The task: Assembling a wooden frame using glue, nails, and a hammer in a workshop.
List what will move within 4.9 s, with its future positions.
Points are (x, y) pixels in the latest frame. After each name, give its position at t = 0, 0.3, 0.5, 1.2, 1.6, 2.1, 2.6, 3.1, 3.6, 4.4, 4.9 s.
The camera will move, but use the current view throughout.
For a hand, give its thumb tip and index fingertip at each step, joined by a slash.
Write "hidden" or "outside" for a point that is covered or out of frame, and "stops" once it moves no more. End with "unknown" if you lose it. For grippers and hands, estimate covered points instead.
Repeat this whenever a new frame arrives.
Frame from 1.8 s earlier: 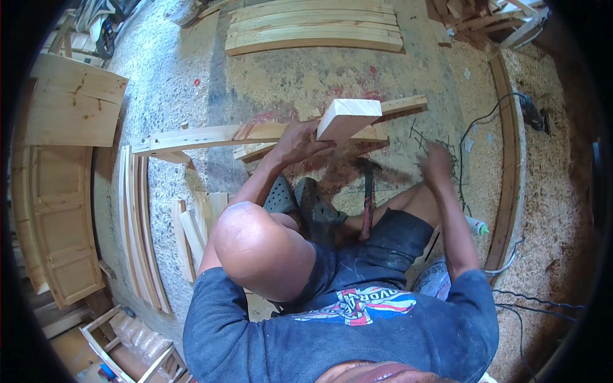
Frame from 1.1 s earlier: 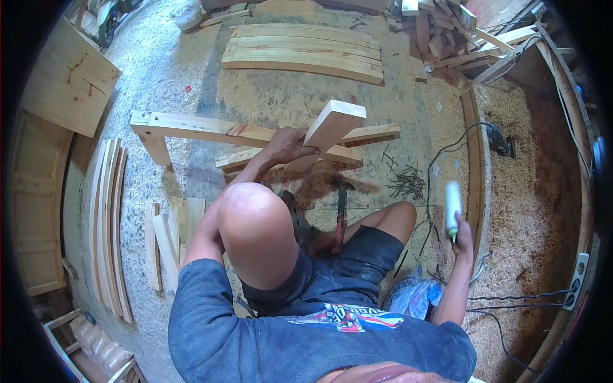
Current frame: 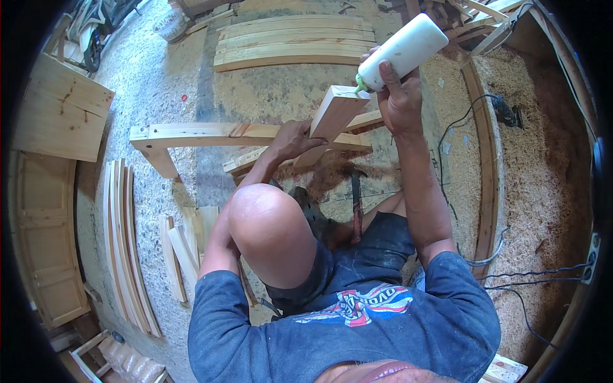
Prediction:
short wooden plank: (330, 120) (328, 121) (328, 122) (303, 115) (317, 119) (377, 144) (393, 129) (393, 117) (390, 121) (374, 114) (371, 112)
long wooden beam with attached leg: (257, 134) (254, 136) (262, 135) (252, 132) (254, 132) (248, 110) (266, 68) (249, 39) (277, 48) (266, 70) (276, 72)
white glue bottle with green cap: (402, 52) (420, 62) (441, 86) (452, 219) (461, 220) stops
left hand: (324, 143)/(318, 130) (321, 144)/(318, 133) (320, 144)/(317, 137) (307, 141)/(303, 134) (316, 146)/(312, 135) (274, 128)/(264, 108) (284, 89)/(256, 60) (272, 55)/(249, 32) (334, 70)/(307, 48) (293, 90)/(257, 70) (286, 91)/(257, 72)
right hand: (385, 65)/(388, 47) (397, 70)/(401, 52) (419, 91)/(424, 78) (457, 233)/(458, 223) (347, 134)/(361, 103) (402, 137)/(410, 127) (413, 124)/(418, 112) (404, 103)/(405, 91) (411, 105)/(411, 92) (382, 105)/(380, 91) (381, 98)/(378, 86)

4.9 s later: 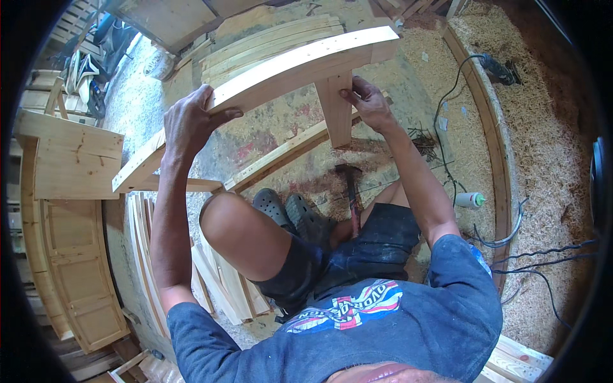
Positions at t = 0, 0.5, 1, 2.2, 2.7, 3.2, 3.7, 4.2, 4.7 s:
long wooden beam with attached leg: (225, 101) (232, 93) (239, 90) (226, 94) (233, 87) (233, 103) (231, 106) (230, 111) (241, 92)
long steel nail: hidden hidden hidden hidden hidden (444, 56) (339, 35) (332, 42) hidden
left hand: (238, 114)/(210, 105) (318, 80)/(306, 52) (317, 84)/(307, 57) (325, 85)/(307, 56) (325, 79)/(311, 49) (322, 80)/(309, 60) (326, 80)/(317, 58) (325, 83)/(316, 61) (324, 81)/(313, 56)
right hand: (340, 92)/(337, 80) (340, 86)/(338, 75) (334, 83)/(336, 66) (410, 99)/(411, 97) (383, 136)/(390, 135) (442, 53)/(435, 50) (347, 9)/(347, 13) (331, 15)/(329, 14) (435, 94)/(439, 93)

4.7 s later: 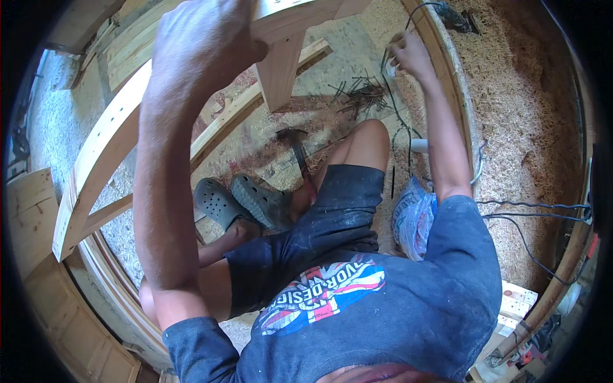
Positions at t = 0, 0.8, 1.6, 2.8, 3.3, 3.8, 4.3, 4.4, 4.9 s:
long wooden beam with attached leg: (139, 96) (218, 26) (215, 27) (126, 114) (129, 120) stops
long steel nail: hidden hidden hidden (394, 42) outside (232, 1) outside stops
long steel nail: hidden hidden hidden (402, 18) outside outside outside outside outside
left hand: (255, 47)/(237, 14) (224, 52)/(209, 2) (221, 51)/outside (236, 52)/(197, 28) (250, 55)/(209, 36) stops
right hand: (386, 42)/(390, 40) (366, 99)/(363, 94) (360, 92)/(357, 86) (406, 31)/(400, 9) outside outside outside outside outside

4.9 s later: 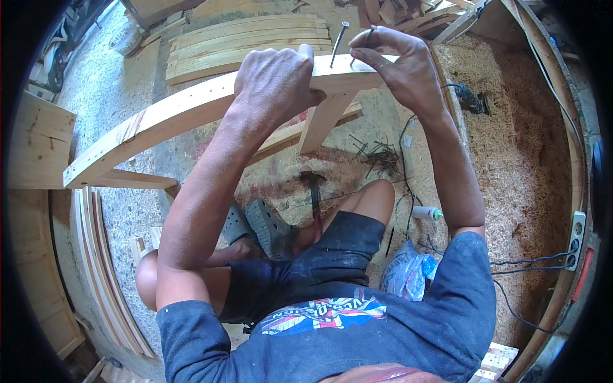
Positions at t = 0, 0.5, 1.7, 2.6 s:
claw hammer with red and black handle: (315, 201) (315, 201) (387, 144) (411, 148)
long steel nail: (362, 46) (346, 45) (336, 52) (336, 52)
right hand: (354, 49)/(352, 43) (359, 52)/(362, 35) (377, 136)/(375, 117) (407, 156)/(406, 123)

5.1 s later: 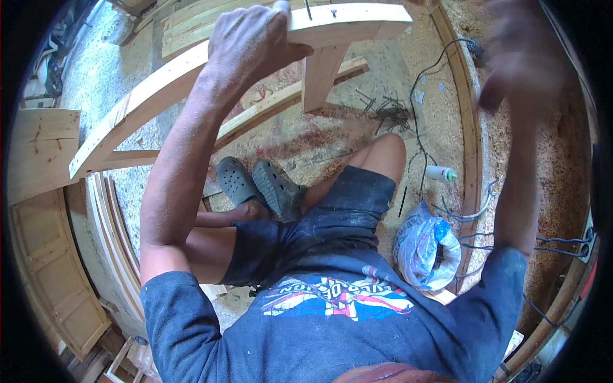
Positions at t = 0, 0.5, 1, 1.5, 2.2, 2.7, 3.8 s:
long wooden beam with attached leg: (187, 74) (162, 93) (176, 83) (176, 83) (222, 143) (181, 71) (181, 69)
claw hammer with red and black handle: (503, 62) (390, 33) (488, 48) (419, 37) (403, 7) outside (387, 1)
long steel nail: (308, 10) (308, 10) hidden hidden hidden (262, 109) outside
left hand: (287, 55)/(254, 32) (284, 58)/(251, 36) (316, 11)/outside (280, 93)/(279, 87) (271, 70)/(269, 69) (261, 106)/(260, 94) outside
right hand: (474, 38)/(464, 30) (439, 36)/(433, 9) (481, 64)/(485, 29) (393, 33)/(398, 21) (378, 21)/(377, 11) outside outside

